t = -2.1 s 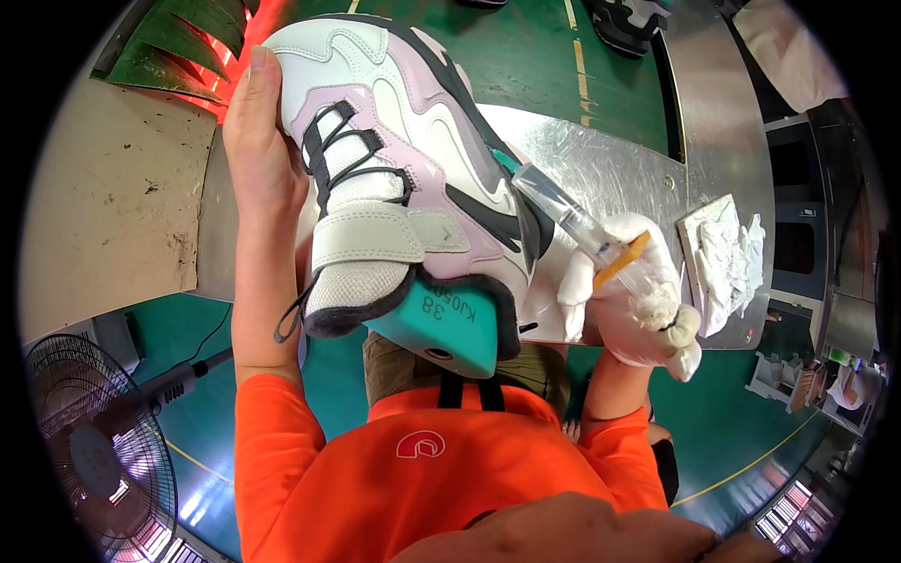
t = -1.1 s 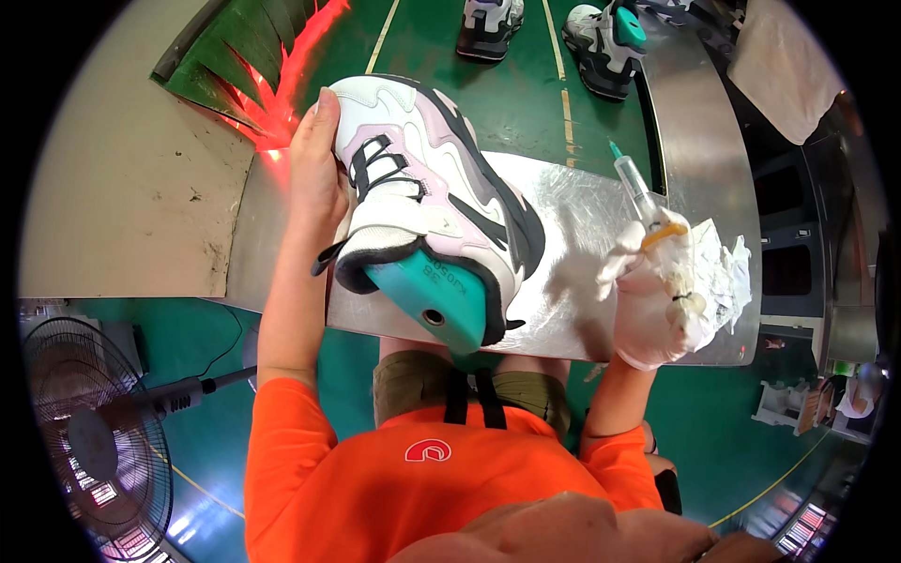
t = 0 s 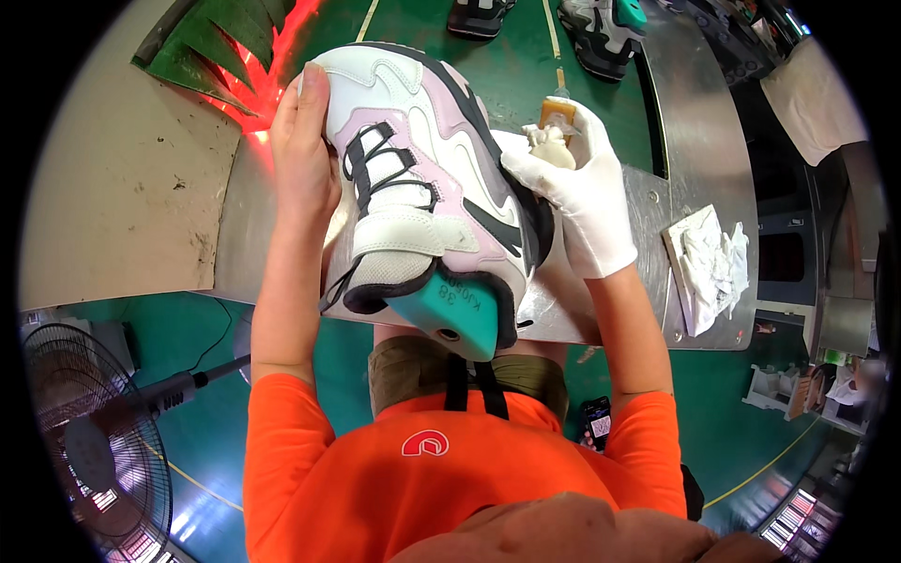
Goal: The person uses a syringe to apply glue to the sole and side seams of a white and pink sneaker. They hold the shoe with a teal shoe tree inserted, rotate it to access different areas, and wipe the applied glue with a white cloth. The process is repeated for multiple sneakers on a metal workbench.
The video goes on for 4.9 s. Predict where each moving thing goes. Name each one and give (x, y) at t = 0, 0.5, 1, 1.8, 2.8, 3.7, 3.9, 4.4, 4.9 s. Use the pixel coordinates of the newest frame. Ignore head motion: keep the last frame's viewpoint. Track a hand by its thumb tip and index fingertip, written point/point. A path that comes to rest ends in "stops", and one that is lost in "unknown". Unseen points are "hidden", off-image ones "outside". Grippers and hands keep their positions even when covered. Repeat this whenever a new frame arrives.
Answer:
glue syringe with teal tip: (559, 110) (552, 106) (553, 107) (682, 252) (682, 285) (677, 328) (661, 345) (649, 336) (664, 337)
white and pink sneaker: (425, 197) (430, 196) (432, 190) (450, 68) (306, 10) stops
white and pink sneaker: (480, 14) (480, 14) (480, 14) (480, 14) outside (463, 296) (470, 291) (468, 284) (472, 292)
left hand: (309, 69)/(345, 67) (312, 69)/(345, 65) (316, 70)/(344, 65) outside outside (412, 346)/(420, 355) (423, 349)/(430, 350) (419, 344)/(432, 350) (420, 354)/(446, 363)
right hand: (507, 157)/(545, 109) (506, 159)/(541, 107) (503, 158)/(539, 106) (652, 251)/(708, 235) (641, 285)/(697, 271) (685, 383)/(680, 316) (725, 458)/(673, 341) (736, 438)/(643, 329) (741, 434)/(660, 337)

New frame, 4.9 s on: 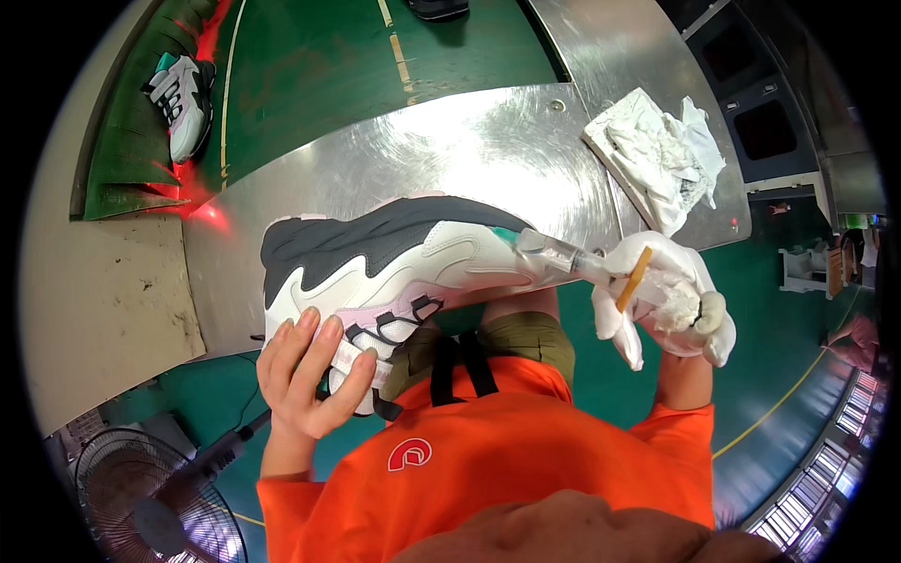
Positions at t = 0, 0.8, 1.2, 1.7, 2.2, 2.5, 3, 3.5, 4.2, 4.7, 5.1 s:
glue syringe with teal tip: (580, 263) (596, 275) (599, 286) (600, 292) (593, 304) (575, 283) (531, 253) (553, 243) (280, 115) (303, 146) (350, 153)
white and pink sneaker: (383, 281) (396, 281) (400, 277) (397, 274) (395, 269) (399, 238) (414, 171) (374, 197) (268, 210) (293, 217) (298, 221)
left hand: (353, 355)/(368, 357) (363, 374)/(369, 359) (374, 382)/(366, 358) (373, 384)/(370, 352) (373, 378)/(369, 345) (353, 336)/(344, 282) (326, 251)/(340, 149) (512, 176)/(506, 166) (136, 132)/(190, 66) (167, 161)/(193, 137) (179, 165)/(198, 144)
right hand: (729, 366)/(589, 263) (706, 363)/(605, 263) (700, 380)/(610, 277) (695, 391)/(613, 287) (622, 445)/(599, 305) (573, 433)/(579, 298) (526, 370)/(524, 275) (575, 375)/(560, 255) (506, 339)/(337, 88) (398, 181)/(341, 128) (472, 184)/(375, 147)

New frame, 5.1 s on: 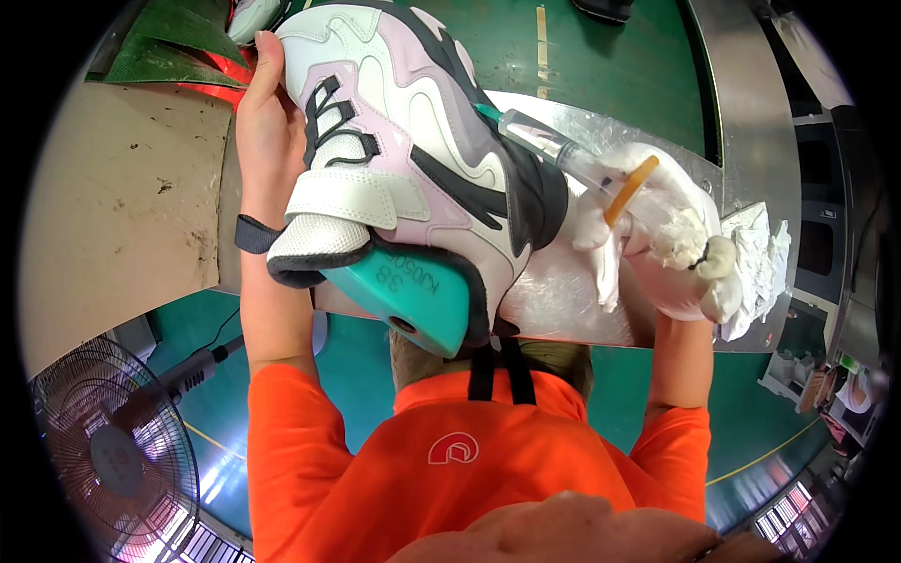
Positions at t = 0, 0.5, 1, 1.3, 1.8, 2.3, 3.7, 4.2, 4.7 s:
glue syringe with teal tip: (566, 155) (586, 175) (702, 170) (749, 225) (659, 142) (627, 59) (727, 321) (674, 287) (742, 271)
white and pink sneaker: (405, 172) (410, 174) (412, 163) (419, 149) (430, 139) (438, 144) outside outside outside
left hand: (267, 40)/(302, 22) (276, 39)/(315, 26) (277, 36)/(332, 26) (283, 16)/(336, 13) outside outside outside/(251, 18) (683, 192)/(665, 196) (753, 192)/(735, 220)
right hand: (696, 289)/(589, 161) (726, 304)/(596, 177) (788, 328)/(715, 167) (720, 311)/(748, 220) (599, 195)/(651, 113) (562, 114)/(619, 48) (689, 336)/(726, 303) (614, 369)/(660, 315) (666, 356)/(734, 290)

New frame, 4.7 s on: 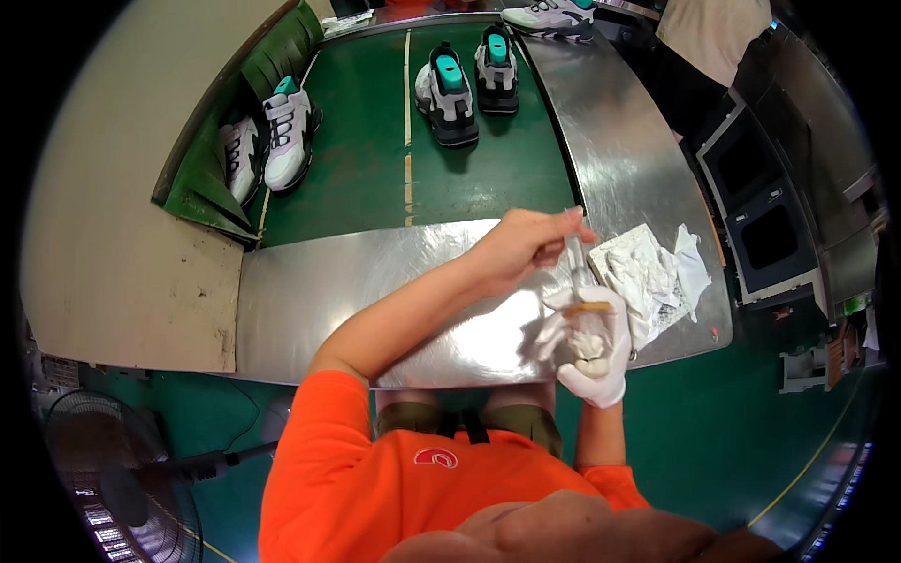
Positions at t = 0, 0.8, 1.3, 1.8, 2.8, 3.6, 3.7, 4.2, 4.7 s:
glue syringe with teal tip: (581, 279) (604, 329) (599, 360) (555, 366) (632, 350) (606, 339) (589, 327) (474, 293) (449, 290)
white and pink sneaker: (446, 96) (434, 110) (411, 289) (411, 289) (411, 289) (420, 335) (419, 331) (386, 320) (376, 318)
left hand: (573, 219)/(580, 248) (437, 87)/(419, 58) (433, 273)/(462, 225) (566, 309)/(567, 315) (550, 344)/(558, 324) (383, 378)/(389, 375) (384, 374)/(391, 369) (398, 380)/(399, 370) (397, 377)/(401, 368)
right hand: (547, 368)/(578, 295) (567, 390)/(602, 335) (558, 444)/(584, 381) (549, 420)/(539, 398) (587, 412)/(627, 352) (662, 404)/(622, 337) (662, 402)/(607, 321) (569, 354)/(494, 292) (547, 325)/(472, 287)

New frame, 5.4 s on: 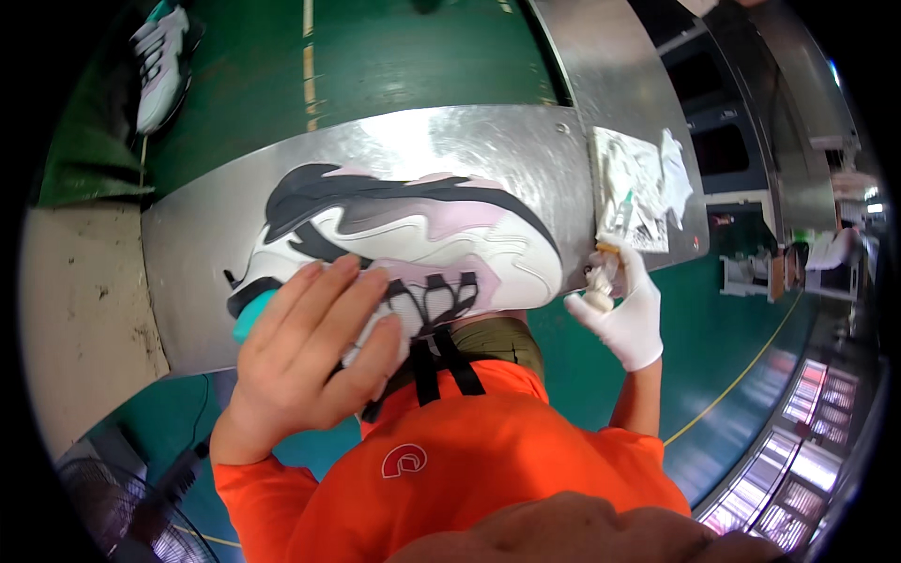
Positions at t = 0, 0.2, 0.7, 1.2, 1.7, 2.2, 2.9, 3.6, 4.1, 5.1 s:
glue syringe with teal tip: (611, 242) (621, 263) (522, 199) (451, 190) (448, 190) (472, 193) (532, 205) (591, 235) (598, 258) (599, 286)
white and pink sneaker: (394, 253) (407, 258) (373, 251) (331, 252) (333, 250) (352, 247) (378, 253) (401, 255) (417, 267) (423, 277)
left hand: (375, 336)/(384, 321) (365, 324)/(377, 316) (385, 325)/(387, 309) (385, 321)/(392, 312) (385, 321)/(390, 315) (388, 327)/(390, 312) (375, 325)/(387, 309) (361, 323)/(374, 303) (378, 351)/(379, 338) (412, 361)/(404, 362)
right hand: (578, 299)/(611, 238) (584, 321)/(618, 255) (690, 295)/(544, 193) (637, 229)/(479, 175) (621, 222)/(470, 180) (657, 222)/(497, 166) (690, 235)/(564, 173) (718, 285)/(598, 229) (701, 311)/(601, 254) (674, 350)/(602, 282)

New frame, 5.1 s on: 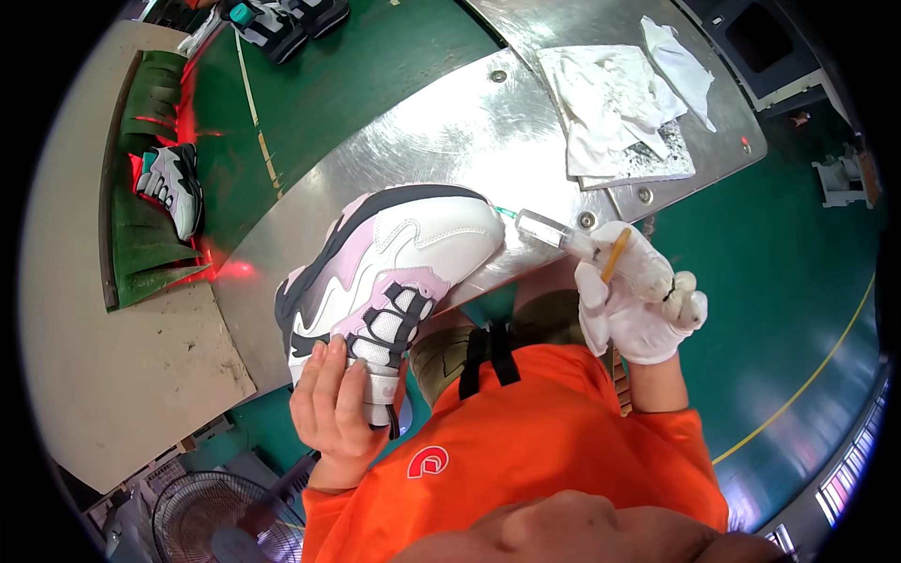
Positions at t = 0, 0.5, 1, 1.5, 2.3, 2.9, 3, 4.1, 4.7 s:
glue syringe with teal tip: (572, 242) (542, 263) (512, 260) (511, 261) (310, 260) outside outside (566, 139) (615, 144)
white and pink sneaker: (383, 281) (375, 273) (368, 235) (354, 239) (245, 270) (378, 305) (389, 300) (289, 160) (163, 178)
left hand: (388, 359)/(356, 361) (375, 354)/(336, 337) (331, 309)/(287, 253) (442, 191)/(458, 156) (132, 245)/(152, 165) (458, 235)/(353, 19) (477, 237)/(386, 17) (183, 114)/(192, 98) (186, 95)/(183, 103)
right hand: (704, 311)/(586, 234) (579, 411)/(550, 274) (519, 379)/(506, 292) (529, 381)/(501, 295) (457, 419)/(323, 291) (318, 109)/outside (363, 101)/outside (525, 194)/(559, 121) (556, 212)/(607, 142)

